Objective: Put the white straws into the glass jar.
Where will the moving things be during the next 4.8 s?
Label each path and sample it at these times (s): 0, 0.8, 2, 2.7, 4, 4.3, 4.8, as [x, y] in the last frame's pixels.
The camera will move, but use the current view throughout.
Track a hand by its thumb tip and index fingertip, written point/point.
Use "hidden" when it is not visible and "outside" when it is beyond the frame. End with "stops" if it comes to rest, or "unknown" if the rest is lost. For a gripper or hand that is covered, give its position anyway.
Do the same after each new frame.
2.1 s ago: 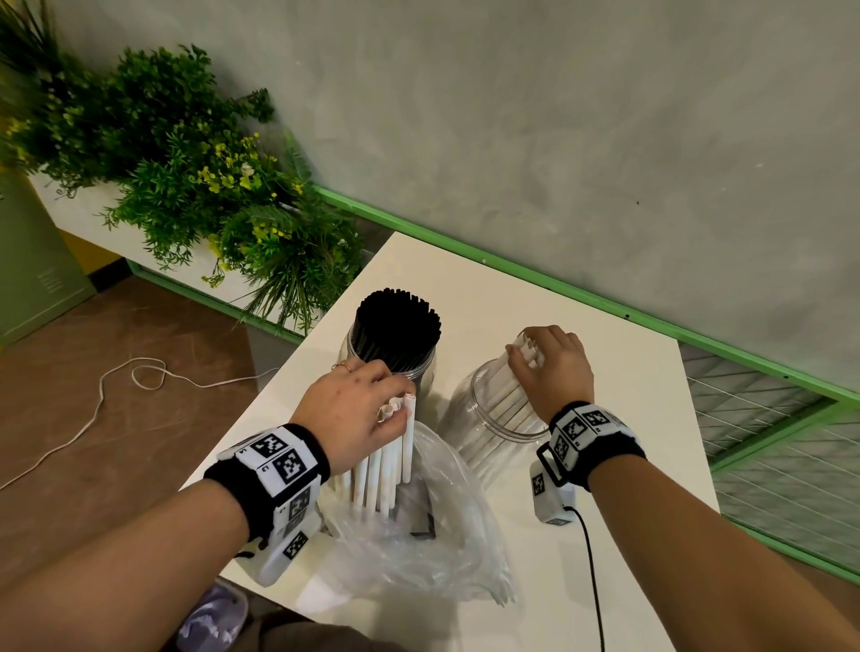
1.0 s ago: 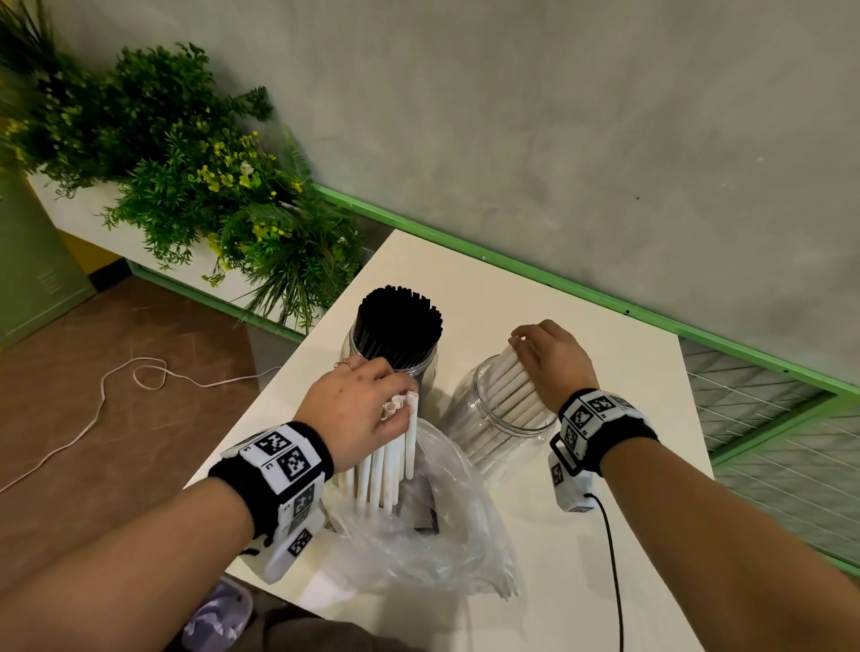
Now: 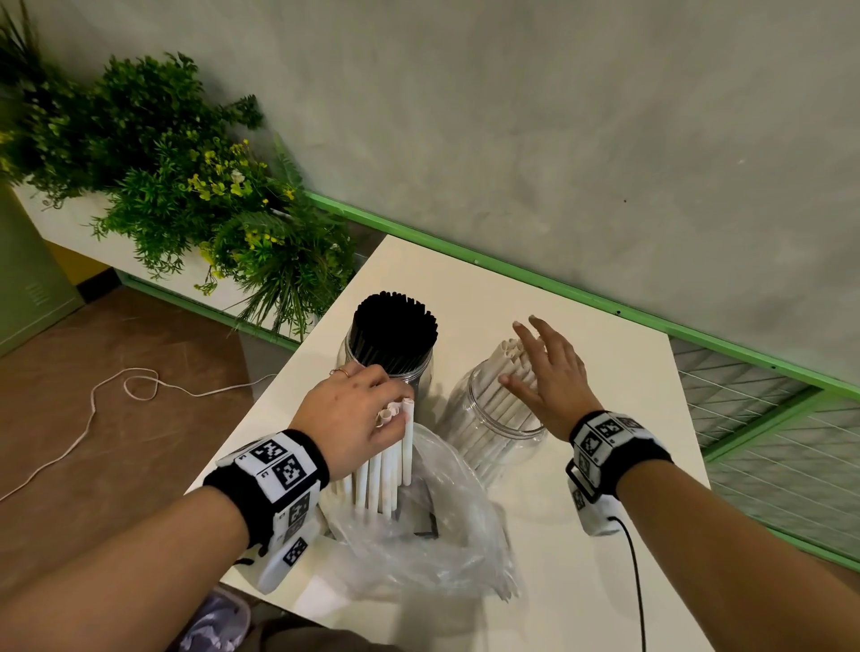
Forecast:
bundle of white straws: [380, 461] [384, 462] [363, 480] [372, 474] stops
handful of white straws: hidden hidden [431, 433] [421, 435] [478, 414] [619, 312] [590, 344]
left hand: [403, 413]/[404, 406] [406, 413]/[406, 406] [401, 428]/[415, 406] [390, 436]/[403, 403] [394, 431]/[401, 423] stops
right hand: [504, 374]/[518, 324] [499, 349]/[510, 316] [394, 439]/[407, 418] [393, 437]/[400, 417] [518, 371]/[546, 332] [672, 281]/[738, 240] [643, 299]/[695, 266]

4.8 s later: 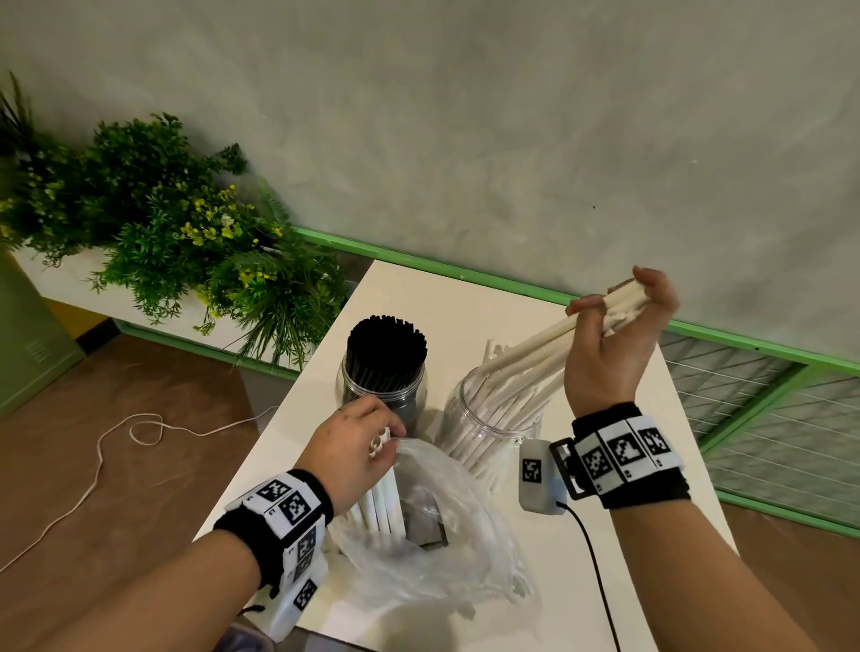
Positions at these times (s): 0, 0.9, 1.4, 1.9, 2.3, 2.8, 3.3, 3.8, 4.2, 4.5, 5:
bundle of white straws: [378, 491] [378, 491] [377, 493] [379, 491] [382, 489] [382, 488] [379, 489] [368, 476] [346, 474] [339, 481] [363, 478]
handful of white straws: [558, 345] [503, 359] [484, 397] hidden hidden hidden hidden hidden hidden hidden hidden
handful of white straws: hidden hidden hidden hidden hidden hidden hidden hidden hidden [385, 467] [436, 453]
left hand: [392, 446]/[399, 440] [396, 441]/[401, 440] [395, 443]/[401, 442] [398, 444]/[403, 442] [403, 440]/[409, 439] [400, 440]/[406, 440] [399, 439]/[405, 437] [391, 443]/[390, 393] [363, 468]/[341, 409] [363, 465]/[361, 433] [384, 456]/[389, 445]
right hand: [601, 300]/[638, 268] [524, 319]/[546, 291] [510, 381]/[508, 357] [478, 390]/[485, 327] [488, 335]/[495, 330] [500, 399]/[508, 346] [476, 342]/[482, 343] [424, 428]/[419, 378] [356, 492]/[357, 435] [359, 481]/[362, 452] [427, 434]/[435, 408]

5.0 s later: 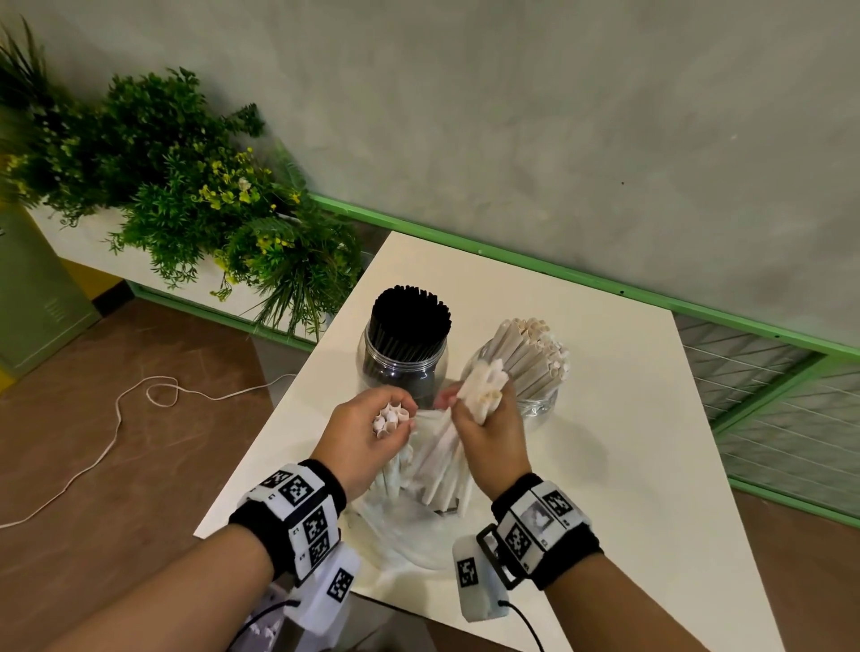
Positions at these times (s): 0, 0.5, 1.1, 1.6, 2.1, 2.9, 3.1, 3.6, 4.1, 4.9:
handful of white straws: [461, 423] [596, 314] [522, 359] [518, 360] hidden hidden hidden hidden hidden hidden
right hand: [452, 404]/[462, 379] [615, 280]/[674, 255] [536, 316]/[559, 300] [511, 362]/[573, 330] [534, 336]/[562, 307] [492, 376]/[506, 314] [479, 355]/[482, 313] [500, 321]/[498, 304] [514, 363]/[518, 318] [518, 317]/[512, 294]

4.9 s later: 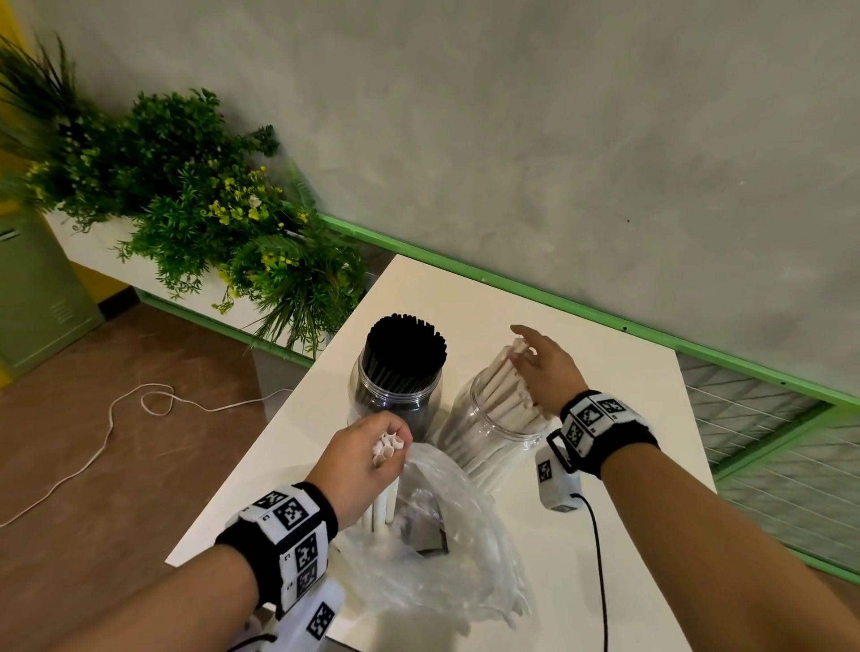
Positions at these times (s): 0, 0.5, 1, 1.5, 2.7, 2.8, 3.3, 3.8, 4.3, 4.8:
bundle of white straws: [382, 489] [379, 489] [372, 470] [359, 481] [374, 488] stops
handful of white straws: hidden hidden hidden [405, 473] [565, 335] [552, 344] [497, 396] hidden hidden hidden
left hand: [404, 450]/[410, 445] [399, 449]/[408, 442] [397, 472]/[383, 420] [376, 471]/[392, 449] [391, 448]/[400, 451] [391, 447]/[399, 451] [391, 449]/[399, 454] [390, 451]/[399, 455] [391, 450]/[399, 448] [391, 449]/[399, 455]
right hand: [515, 353]/[510, 329] [528, 358]/[525, 335] [383, 511]/[389, 441] [380, 489]/[379, 459] [565, 307]/[583, 299] [554, 313]/[566, 307] [538, 343]/[568, 318] [547, 350]/[550, 337] [495, 388]/[508, 332] [474, 391]/[480, 353]

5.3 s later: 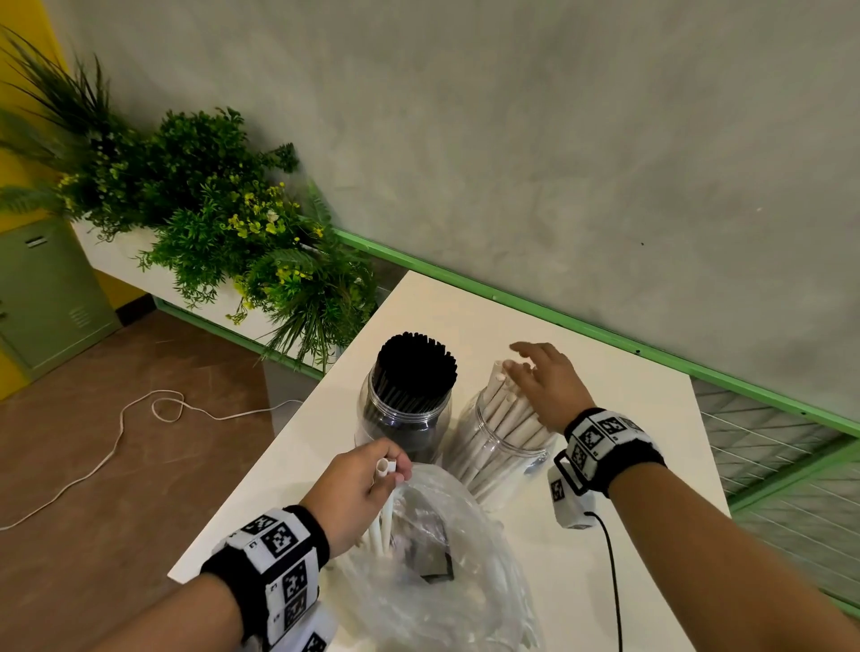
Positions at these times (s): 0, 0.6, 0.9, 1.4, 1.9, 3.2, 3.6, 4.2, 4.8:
bundle of white straws: [380, 512] [379, 510] [380, 510] [373, 502] [372, 507] [628, 376] [579, 387] [538, 420] [544, 411]
left hand: [399, 472]/[409, 476] [396, 469]/[405, 475] [397, 469]/[407, 473] [390, 461]/[393, 460] [391, 466]/[398, 464] [467, 444]/[478, 417] [474, 446]/[495, 422] [533, 396]/[494, 367] [536, 382]/[514, 343]
right hand: [508, 364]/[509, 351] [491, 389]/[494, 373] [511, 362]/[503, 364] [511, 409]/[501, 384] [522, 425]/[501, 391] [592, 356]/[594, 363] [550, 369]/[554, 388] [530, 429]/[567, 395] [514, 420]/[565, 377]

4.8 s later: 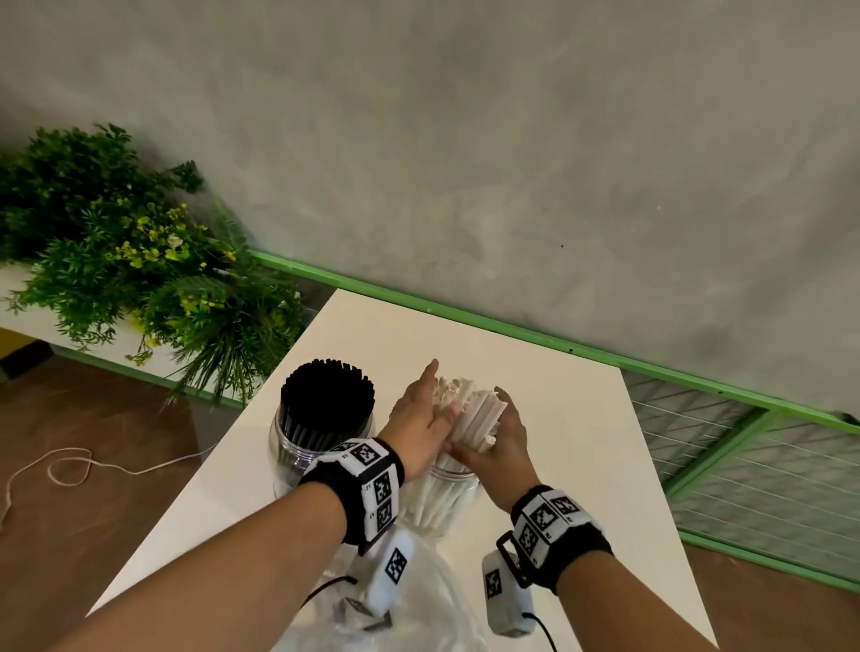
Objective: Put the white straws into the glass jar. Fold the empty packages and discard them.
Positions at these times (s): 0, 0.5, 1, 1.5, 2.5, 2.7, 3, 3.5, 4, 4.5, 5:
clear plastic bag: [403, 602] [403, 602] [403, 602] [403, 602] [403, 602] [403, 602] [347, 588] [346, 573] [343, 558] [323, 552] [368, 526]
left hand: [456, 401]/[434, 360] [417, 424]/[417, 385] [401, 447]/[408, 389] [410, 451]/[416, 396] [266, 491]/[287, 463] [248, 539]/[255, 523] [267, 546]/[259, 564] [195, 523]/[199, 523] [208, 494]/[221, 520] [244, 500]/[248, 435] [197, 475]/[195, 488]
right hand: [440, 444]/[491, 390] [462, 443]/[468, 394] [424, 421]/[431, 387] [423, 411]/[420, 390] [480, 472]/[475, 467] [451, 614]/[468, 589] [440, 631]/[458, 611] [491, 619]/[475, 589] [441, 583]/[453, 569] [358, 504]/[349, 472] [537, 449]/[533, 464]

